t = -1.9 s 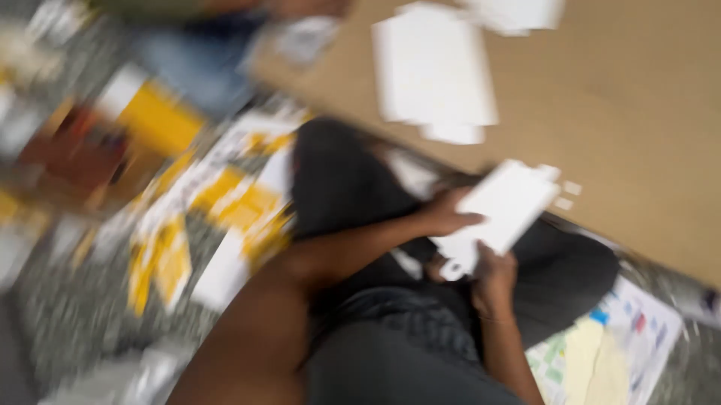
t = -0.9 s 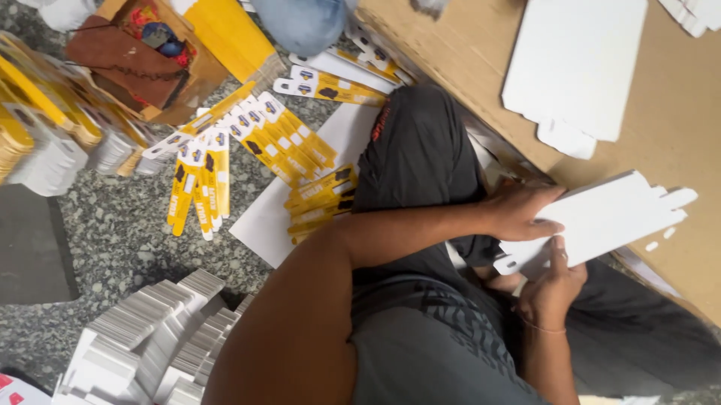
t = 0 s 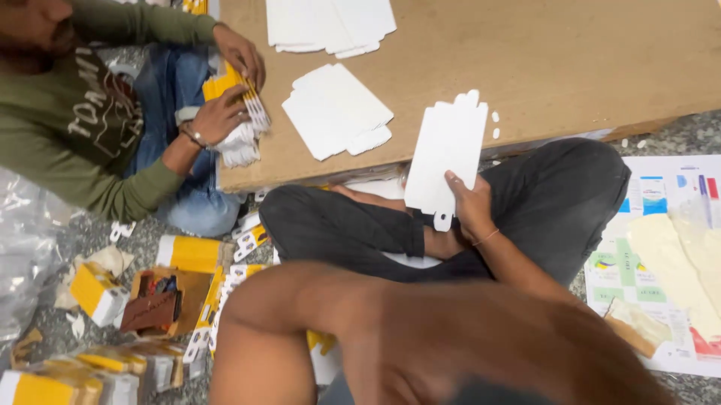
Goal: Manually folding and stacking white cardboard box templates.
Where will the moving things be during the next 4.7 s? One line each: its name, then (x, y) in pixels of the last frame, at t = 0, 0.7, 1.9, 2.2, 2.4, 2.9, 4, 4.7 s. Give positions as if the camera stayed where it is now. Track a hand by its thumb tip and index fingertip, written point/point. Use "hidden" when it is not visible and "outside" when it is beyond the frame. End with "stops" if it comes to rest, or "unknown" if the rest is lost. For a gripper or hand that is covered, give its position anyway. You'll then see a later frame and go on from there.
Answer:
stack of white cardboard box templates: (446, 158) (446, 155) (426, 150) (435, 155) (436, 161) (437, 164) (477, 114) (426, 107)
left hand: (389, 237)/(407, 210) (259, 114)/(265, 110) unknown
right hand: (448, 174)/(445, 170) (453, 175)/(452, 173) (442, 179)/(449, 178) (446, 182)/(454, 183) (447, 182)/(453, 179) (448, 185)/(453, 180) (482, 152)/(487, 144) (462, 132)/(477, 86)

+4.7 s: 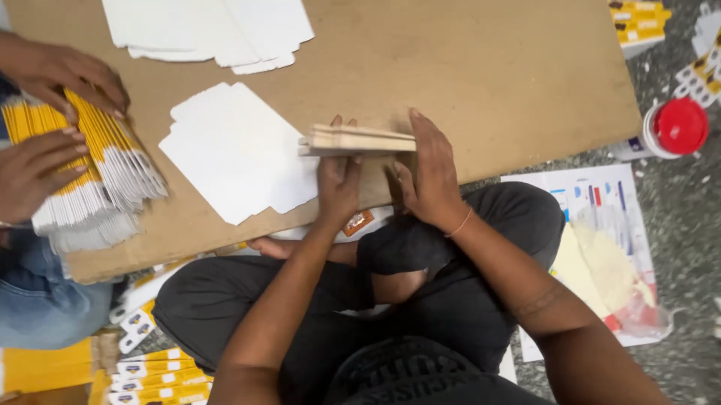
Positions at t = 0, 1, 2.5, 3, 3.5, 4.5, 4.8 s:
stack of white cardboard box templates: (363, 142) (431, 136) (529, 59) (536, 89) (537, 141) stops
stack of white cardboard box templates: hidden hidden hidden hidden (405, 130) (396, 154) (384, 229)
left hand: (356, 152)/(340, 121) (369, 168)/(356, 144) (437, 124)/(429, 93) (431, 130)/(423, 95) (374, 165)/(369, 136) (388, 176)/(377, 157) (377, 230)/(364, 189)
right hand: (400, 160)/(416, 113) (404, 170)/(406, 165) unknown

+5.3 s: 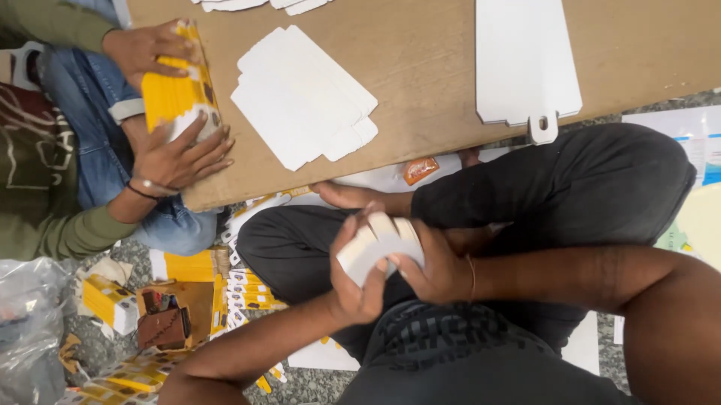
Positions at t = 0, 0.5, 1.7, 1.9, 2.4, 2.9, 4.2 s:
stack of white cardboard box templates: (380, 250) (390, 215) (360, 163) (348, 162) (367, 146) (360, 130) (358, 137)
left hand: (377, 264)/(358, 222) (383, 216)/(378, 188) (339, 161)/(335, 149) (338, 166)/(334, 154) (342, 157)/(350, 148) (346, 170)/(350, 165) (347, 174)/(346, 163)
right hand: (400, 258)/(395, 224) (407, 218)/(411, 182) (396, 190)/(399, 182) (391, 195)/(407, 177) (400, 177)/(393, 165) (401, 169)/(388, 153) (405, 174)/(408, 154)

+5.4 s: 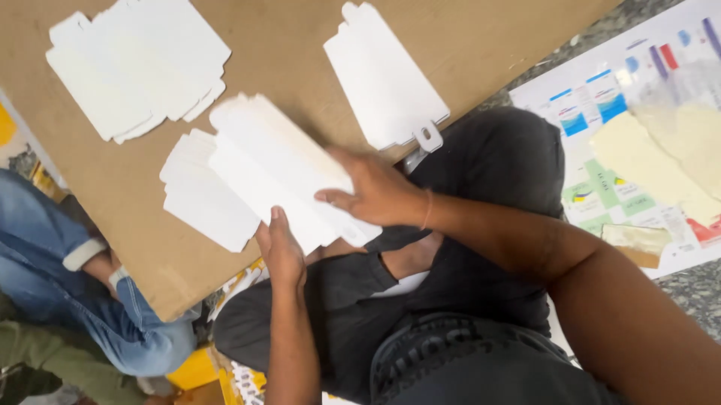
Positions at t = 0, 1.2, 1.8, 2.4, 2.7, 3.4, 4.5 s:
stack of white cardboard box templates: (385, 79) (287, 125) (277, 147) (270, 130) (265, 127) (280, 132) (280, 129)
stack of white cardboard box templates: (287, 174) (289, 150) (278, 163) (274, 146) (271, 142) (282, 145) (283, 143)
left hand: (277, 206)/(287, 195) (283, 174)/(246, 148) (275, 177)/(249, 153) (278, 164)/(254, 154) (278, 158)/(255, 146) (285, 163)/(265, 153) (283, 161)/(273, 156)
right hand: (322, 197)/(324, 160) (329, 155)/(310, 109) (314, 154)/(292, 115) (315, 144)/(292, 88) (307, 142)/(287, 92) (310, 144)/(293, 106) (328, 132)/(315, 95)

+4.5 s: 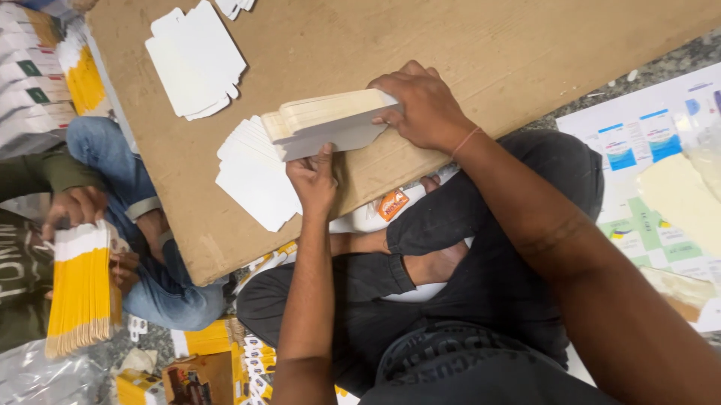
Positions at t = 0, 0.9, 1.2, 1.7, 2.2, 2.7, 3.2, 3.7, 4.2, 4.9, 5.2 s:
stack of white cardboard box templates: (331, 116) (380, 231) (386, 235) (377, 229) (389, 230) (389, 238) (388, 243) (471, 12) outside outside outside
stack of white cardboard box templates: (332, 127) (380, 241) (385, 246) (375, 238) (386, 235) (388, 243) (387, 245) (467, 18) outside outside outside
left hand: (329, 145)/(321, 139) (380, 252)/(378, 244) (382, 255)/(377, 243) (381, 249)/(372, 234) (382, 246)/(383, 228) (384, 253)/(386, 232) (375, 246)/(382, 230) (455, 58)/(391, 10) (528, 16)/outside (532, 24)/outside (524, 30)/outside
right hand: (377, 123)/(372, 87) (409, 243)/(415, 219) (416, 252)/(419, 222) (404, 249)/(424, 227) (412, 249)/(415, 232) (413, 255)/(417, 239) (414, 257)/(407, 245) (505, 37)/(511, 33) (520, 4)/outside (533, 8)/outside (523, 8)/outside

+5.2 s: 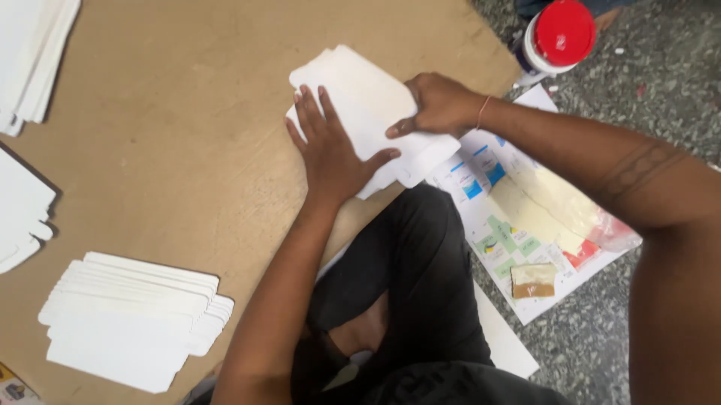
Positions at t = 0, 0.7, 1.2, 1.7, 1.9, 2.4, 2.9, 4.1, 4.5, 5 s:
stack of white cardboard box templates: (370, 116) (369, 127) (373, 123) (365, 122) (360, 114) (360, 110) (358, 108) (366, 108) (376, 113) (371, 132)
stack of white cardboard box templates: (366, 119) (365, 130) (369, 126) (361, 124) (355, 116) (355, 112) (353, 110) (362, 111) (372, 116) (367, 134)
left hand: (400, 152)/(314, 90) (415, 158)/(354, 72) (414, 157)/(351, 74) (413, 151)/(361, 62) (409, 145)/(361, 55) (409, 142)/(358, 52) (408, 143)/(357, 52) (410, 144)/(361, 54) (420, 149)/(371, 63) (413, 167)/(369, 79)
right hand: (392, 136)/(397, 111) (395, 131)/(425, 124) (402, 115)/(435, 105) (393, 107)/(407, 99) (389, 98)/(400, 91) (393, 90)/(402, 85) (393, 88)/(403, 86) (402, 89)/(424, 81) (411, 100)/(435, 90) (395, 114)/(421, 107)

